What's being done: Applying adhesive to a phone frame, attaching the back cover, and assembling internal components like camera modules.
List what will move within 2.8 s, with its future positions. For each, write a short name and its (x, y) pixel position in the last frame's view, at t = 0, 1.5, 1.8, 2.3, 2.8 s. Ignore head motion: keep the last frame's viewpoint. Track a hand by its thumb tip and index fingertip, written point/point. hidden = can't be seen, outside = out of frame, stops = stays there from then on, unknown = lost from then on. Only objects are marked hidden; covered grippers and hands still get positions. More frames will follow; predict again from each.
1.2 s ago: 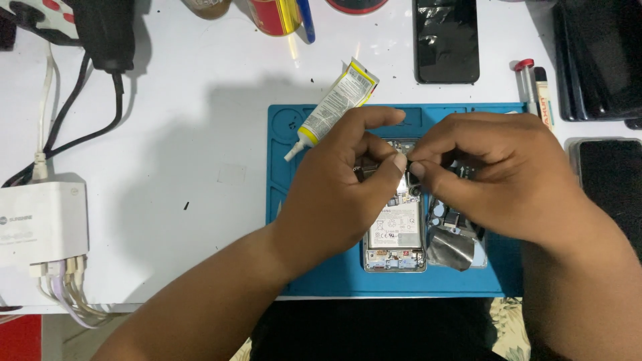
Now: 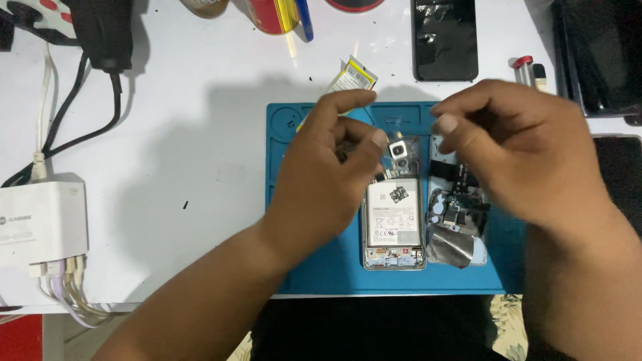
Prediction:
blue phone motherboard with cameras: (386, 156) (376, 128) (374, 136) (382, 132) (396, 137)
small black camera module: (436, 126) hidden (443, 100) (432, 111) (418, 129)
left hand: (383, 137)/(376, 98) (374, 133)/(356, 88) (369, 131)/(380, 111) (372, 130)/(373, 117) (392, 142)/(385, 124)
right hand: (438, 117)/(436, 117) (450, 90)/(450, 99) (441, 106)/(436, 88) (430, 122)/(445, 107) (428, 129)/(429, 120)

